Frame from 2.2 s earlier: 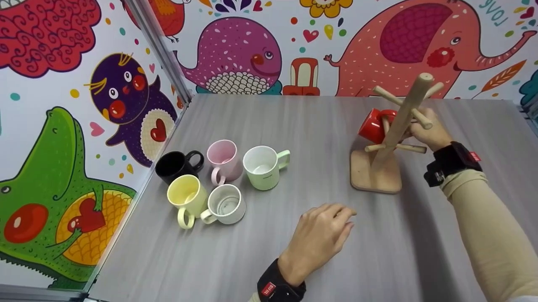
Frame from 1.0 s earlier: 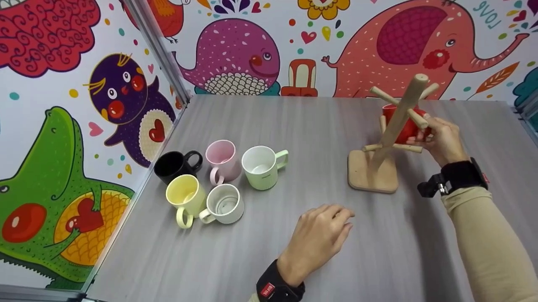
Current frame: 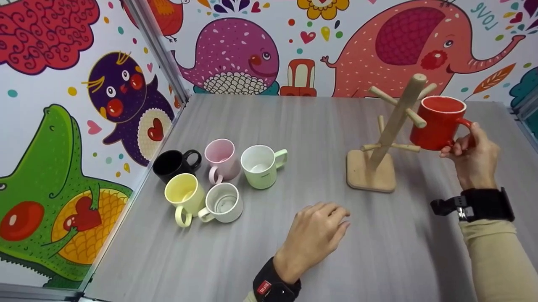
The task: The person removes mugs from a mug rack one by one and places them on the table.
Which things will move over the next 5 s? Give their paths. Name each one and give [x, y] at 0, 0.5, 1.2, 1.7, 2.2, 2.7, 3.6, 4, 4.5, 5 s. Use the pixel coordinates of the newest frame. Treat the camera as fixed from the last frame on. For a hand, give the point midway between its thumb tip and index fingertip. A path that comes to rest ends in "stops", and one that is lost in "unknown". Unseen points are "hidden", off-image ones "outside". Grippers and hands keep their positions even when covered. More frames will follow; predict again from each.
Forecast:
red mug with white interior: [437, 124] [449, 128] [456, 137] [447, 154] [438, 171] [437, 184] [409, 182] [408, 176] [400, 169] [381, 175]
left hand: [348, 222] [345, 220] [343, 217] [343, 218] [342, 218] [343, 219] [346, 221] [343, 214] [334, 199] [328, 194]
right hand: [466, 137] [479, 146] [494, 159] unknown

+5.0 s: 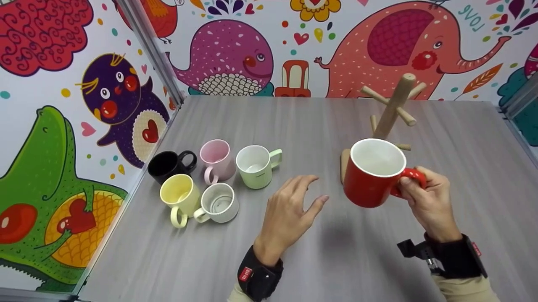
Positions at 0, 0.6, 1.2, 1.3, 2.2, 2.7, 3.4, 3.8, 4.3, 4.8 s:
red mug with white interior: [373, 173] [349, 178] [326, 187] [323, 189] [313, 194] [302, 191] [282, 192] [273, 192] [270, 193] [269, 194]
left hand: [323, 192] [321, 190] [320, 193] [320, 194] [315, 198] [303, 196] [283, 195] [274, 194] stops
right hand: [403, 188] [380, 193] [354, 198] [350, 199] [342, 207] [368, 183] [405, 163] [405, 165] [407, 168] [408, 171]

